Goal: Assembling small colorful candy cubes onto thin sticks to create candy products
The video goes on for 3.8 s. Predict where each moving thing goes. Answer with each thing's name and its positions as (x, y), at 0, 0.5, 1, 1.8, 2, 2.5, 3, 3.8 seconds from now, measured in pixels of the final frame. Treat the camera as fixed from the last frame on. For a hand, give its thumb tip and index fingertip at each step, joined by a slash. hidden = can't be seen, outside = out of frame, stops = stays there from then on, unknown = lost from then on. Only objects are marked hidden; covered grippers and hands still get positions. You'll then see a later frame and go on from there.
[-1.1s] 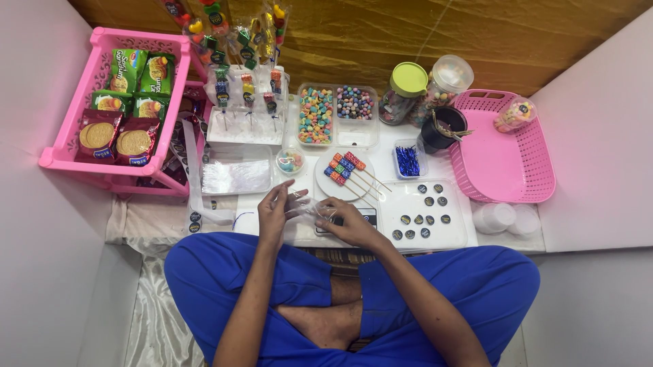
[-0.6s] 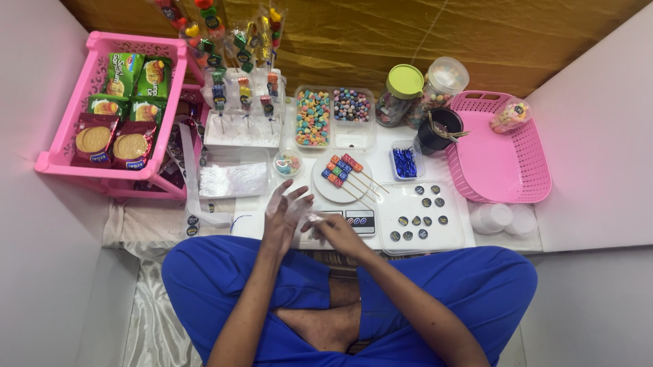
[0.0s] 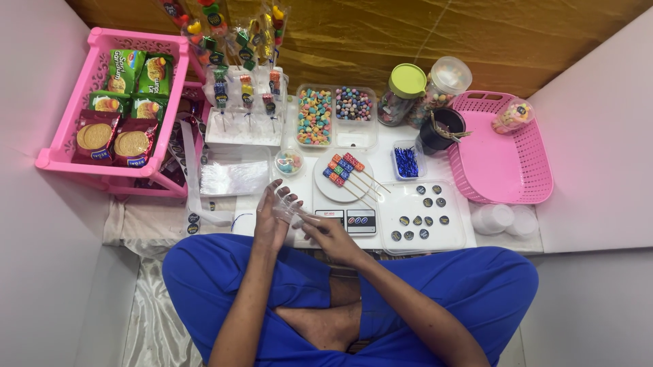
small clear plastic bag: (289, 209) (301, 213) (301, 203) (285, 194) (286, 194) (287, 193) (278, 191) (279, 188)
stick with blue, orange and red candy cubes: (340, 182) (340, 182) (340, 182) (340, 182) (340, 182) (338, 181) (334, 181) (325, 204)
left hand: (269, 188)/(280, 181) (283, 192)/(292, 183) (298, 204)/(305, 181) (267, 186)/(284, 177) (268, 186)/(285, 177) (267, 186)/(285, 177) (258, 183)/(274, 173) (264, 185)/(276, 172)
right hand: (301, 226)/(294, 213) (304, 224)/(306, 213) (313, 216)/(313, 203) (370, 207)/(371, 202) (371, 207)/(370, 201) (366, 205)/(365, 203) (369, 208)/(368, 204) (363, 221)/(366, 220)

